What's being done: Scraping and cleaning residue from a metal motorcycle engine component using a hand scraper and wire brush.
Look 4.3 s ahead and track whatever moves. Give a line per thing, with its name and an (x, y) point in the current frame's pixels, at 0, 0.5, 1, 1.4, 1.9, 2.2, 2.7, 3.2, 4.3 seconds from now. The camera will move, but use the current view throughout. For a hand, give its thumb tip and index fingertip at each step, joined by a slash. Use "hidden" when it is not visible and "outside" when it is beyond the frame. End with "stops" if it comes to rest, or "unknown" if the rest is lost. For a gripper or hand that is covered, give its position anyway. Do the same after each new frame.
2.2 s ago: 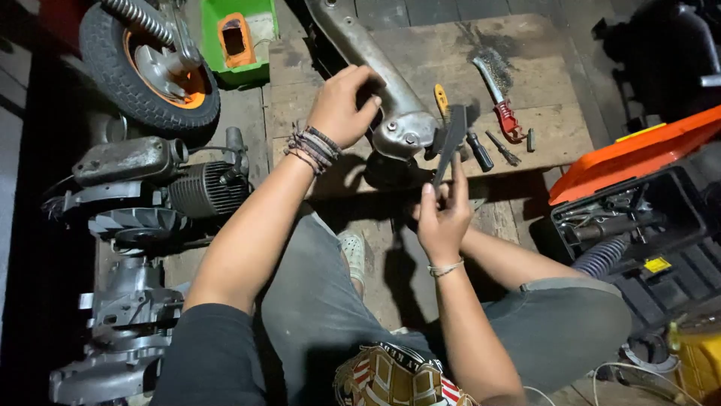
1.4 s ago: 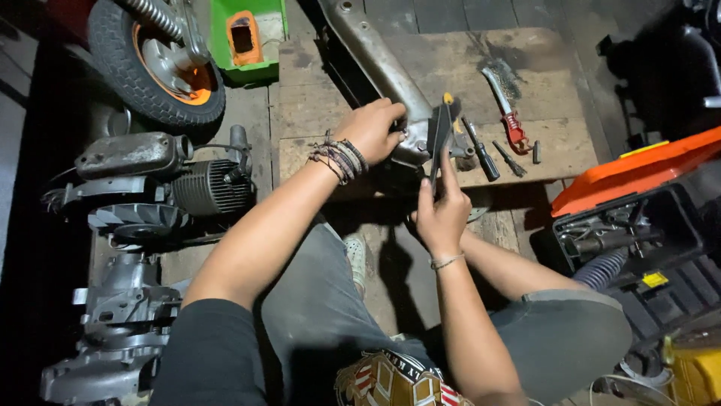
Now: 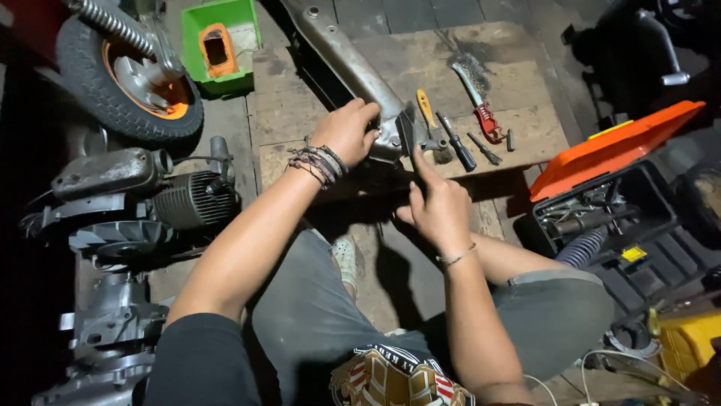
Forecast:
dark metal scraper blade with pointed tang: (410, 147) (389, 152) (385, 151) (384, 175) (391, 137) (399, 132) (351, 89) (359, 117) (357, 121)
left hand: (376, 135)/(375, 120) (371, 131)/(367, 120) (370, 134)/(366, 124) (372, 133)/(366, 124) (374, 131)/(367, 124) (374, 131)/(365, 123) (350, 99)/(358, 94) (358, 121)/(355, 122) (362, 128)/(349, 130)
right hand: (413, 190)/(413, 148) (389, 202)/(391, 160) (382, 200)/(380, 158) (381, 220)/(379, 180) (388, 186)/(389, 146) (395, 168)/(402, 133) (423, 148)/(430, 129) (410, 136)/(412, 125) (410, 137)/(412, 124)

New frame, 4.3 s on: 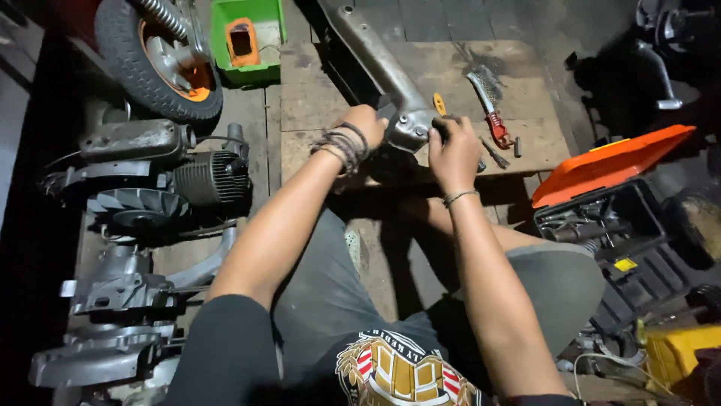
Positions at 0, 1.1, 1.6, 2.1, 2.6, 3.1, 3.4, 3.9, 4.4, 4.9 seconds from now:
dark metal scraper blade with pointed tang: (383, 115) (425, 101) (425, 106) (417, 105) (409, 109) (417, 106) (407, 109) (424, 111) (416, 110) (425, 112)
left hand: (387, 121)/(373, 124) (389, 122)/(384, 112) (398, 124)/(383, 102) (395, 131)/(381, 92) (399, 133)/(379, 85) (396, 136)/(380, 85) (395, 138)/(380, 88) (397, 137)/(382, 96) (397, 138)/(380, 100) (395, 137)/(376, 103)
right hand: (432, 133)/(435, 122) (444, 104)/(436, 92) (439, 108)/(434, 99) (431, 105)/(426, 99) (420, 114)/(419, 100) (430, 108)/(425, 97) (421, 113)/(419, 100) (435, 114)/(430, 106) (431, 115)/(424, 105) (437, 114)/(433, 105)

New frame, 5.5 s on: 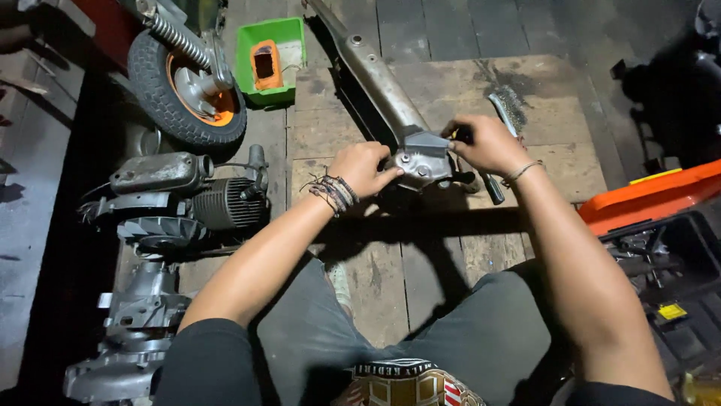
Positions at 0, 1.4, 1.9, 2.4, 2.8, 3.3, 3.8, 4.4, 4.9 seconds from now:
dark metal scraper blade with pointed tang: (434, 142) (447, 125) (413, 149) (416, 152) (415, 152) (415, 149) (413, 147) (415, 149) (433, 140)
right hand: (450, 146)/(446, 135) (452, 138)/(457, 124) (417, 169)/(420, 156) (422, 167)/(427, 161) (422, 171)/(427, 168) (416, 167)/(423, 157) (415, 164)/(421, 158) (413, 169)/(423, 158) (433, 164)/(445, 156)

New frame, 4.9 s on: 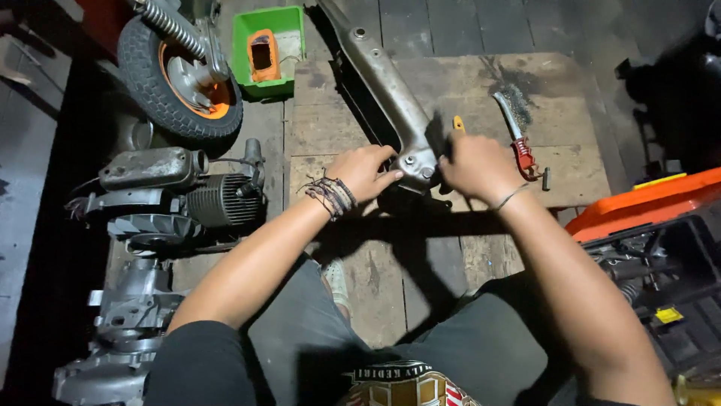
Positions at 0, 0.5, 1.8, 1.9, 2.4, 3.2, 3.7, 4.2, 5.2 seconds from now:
dark metal scraper blade with pointed tang: (439, 141) (423, 152) (426, 157) (429, 164) (428, 156) (501, 99) (469, 103) (466, 94) (444, 98)
left hand: (398, 174)/(393, 161) (399, 176)/(394, 161) (398, 174)/(398, 154) (397, 174)/(398, 154) (397, 173)/(399, 154) (404, 173)/(402, 147) (416, 181)/(410, 149) (421, 179)/(410, 150) (422, 179)/(411, 149)
right hand: (439, 166)/(450, 157) (423, 174)/(433, 163) (422, 182)/(434, 177) (426, 188)/(440, 187) (425, 176)/(444, 178) (496, 89)/(497, 101) (468, 98)/(461, 92) (462, 90)/(459, 83) (429, 125)/(428, 106)

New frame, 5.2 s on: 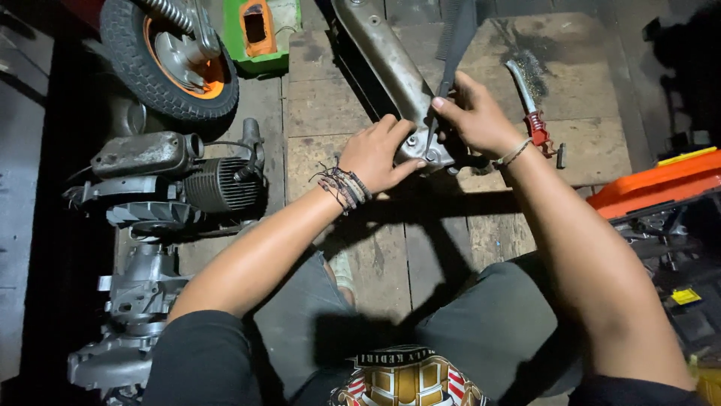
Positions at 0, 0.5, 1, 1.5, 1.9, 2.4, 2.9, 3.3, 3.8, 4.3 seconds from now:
dark metal scraper blade with pointed tang: (449, 70) (448, 73) (449, 72) (457, 75) (453, 76) (452, 70) (457, 69) (453, 69) (460, 65) (471, 63)
right hand: (432, 102)/(431, 79) (438, 104)/(438, 91) (430, 107)/(432, 93) (435, 108)/(439, 94) (443, 98)/(445, 88) (438, 102)/(441, 85) (445, 100)/(444, 84) (435, 103)/(435, 87) (442, 96)/(441, 86) (451, 96)/(452, 84)

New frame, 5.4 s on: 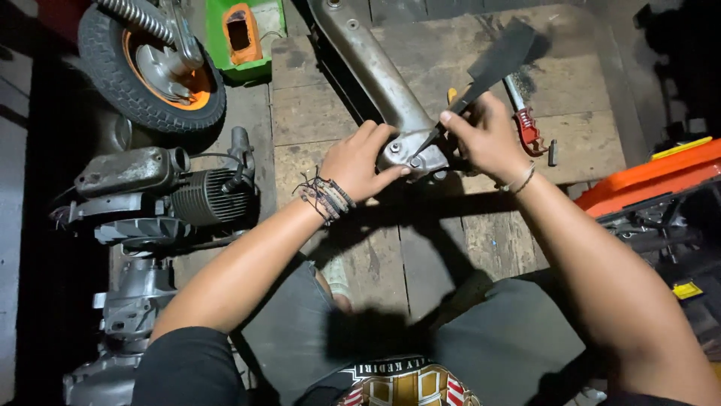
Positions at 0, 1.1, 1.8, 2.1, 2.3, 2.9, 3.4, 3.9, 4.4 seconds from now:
dark metal scraper blade with pointed tang: (479, 85) (424, 71) (425, 71) (423, 72) (422, 73) (423, 78) (429, 77) (425, 77) (458, 74)
right hand: (442, 114)/(451, 109) (409, 107)/(400, 84) (410, 105)/(402, 96) (407, 109)/(400, 98) (406, 112)/(402, 100) (404, 115)/(403, 112) (420, 117)/(417, 110) (406, 114)/(405, 102) (434, 108)/(430, 96)

